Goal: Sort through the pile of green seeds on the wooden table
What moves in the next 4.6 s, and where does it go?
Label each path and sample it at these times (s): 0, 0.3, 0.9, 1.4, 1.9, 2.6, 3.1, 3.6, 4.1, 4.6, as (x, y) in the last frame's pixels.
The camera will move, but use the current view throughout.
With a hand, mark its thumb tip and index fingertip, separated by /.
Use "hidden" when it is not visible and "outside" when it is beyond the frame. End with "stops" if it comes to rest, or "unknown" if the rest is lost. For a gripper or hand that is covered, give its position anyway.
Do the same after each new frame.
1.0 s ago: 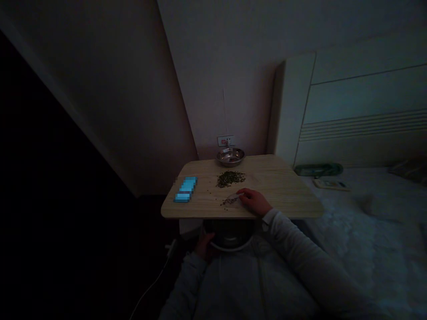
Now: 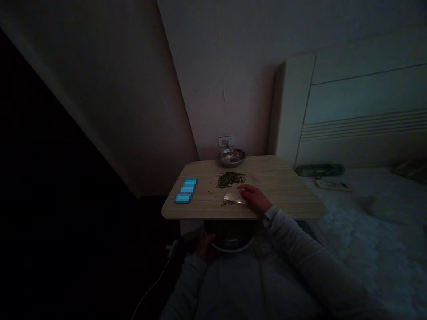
clear plastic scraper: (233, 196) (231, 196) (232, 198) (231, 199) (229, 206) (231, 198) (231, 200) (227, 202) (231, 201) (233, 198)
right hand: (238, 192)/(234, 191) (238, 193)/(234, 191) (238, 195)/(234, 193) (238, 195)/(233, 194) (235, 200)/(231, 199) (237, 194)/(233, 193) (237, 196)/(232, 195) (233, 200)/(229, 198) (238, 199)/(235, 198) (239, 198)/(237, 196)

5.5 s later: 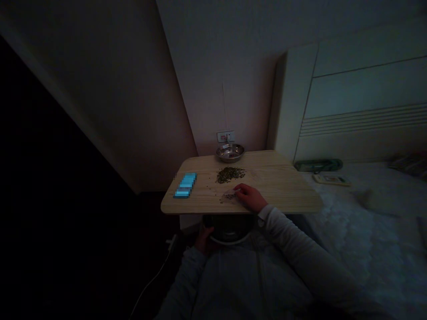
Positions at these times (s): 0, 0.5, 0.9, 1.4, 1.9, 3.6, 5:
clear plastic scraper: (230, 195) (228, 199) (228, 203) (228, 204) (226, 202) (227, 198) (226, 201)

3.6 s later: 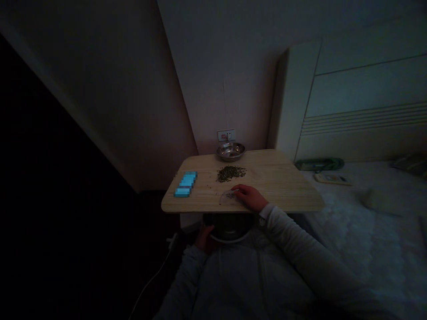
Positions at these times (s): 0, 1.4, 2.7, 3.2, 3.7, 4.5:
clear plastic scraper: (228, 196) (226, 200) (241, 186) (239, 189) (236, 193) (236, 192)
right hand: (233, 193)/(229, 191) (232, 196)/(228, 194) (248, 184)/(244, 182) (246, 185)/(243, 184) (244, 191)/(240, 190) (244, 191)/(239, 190)

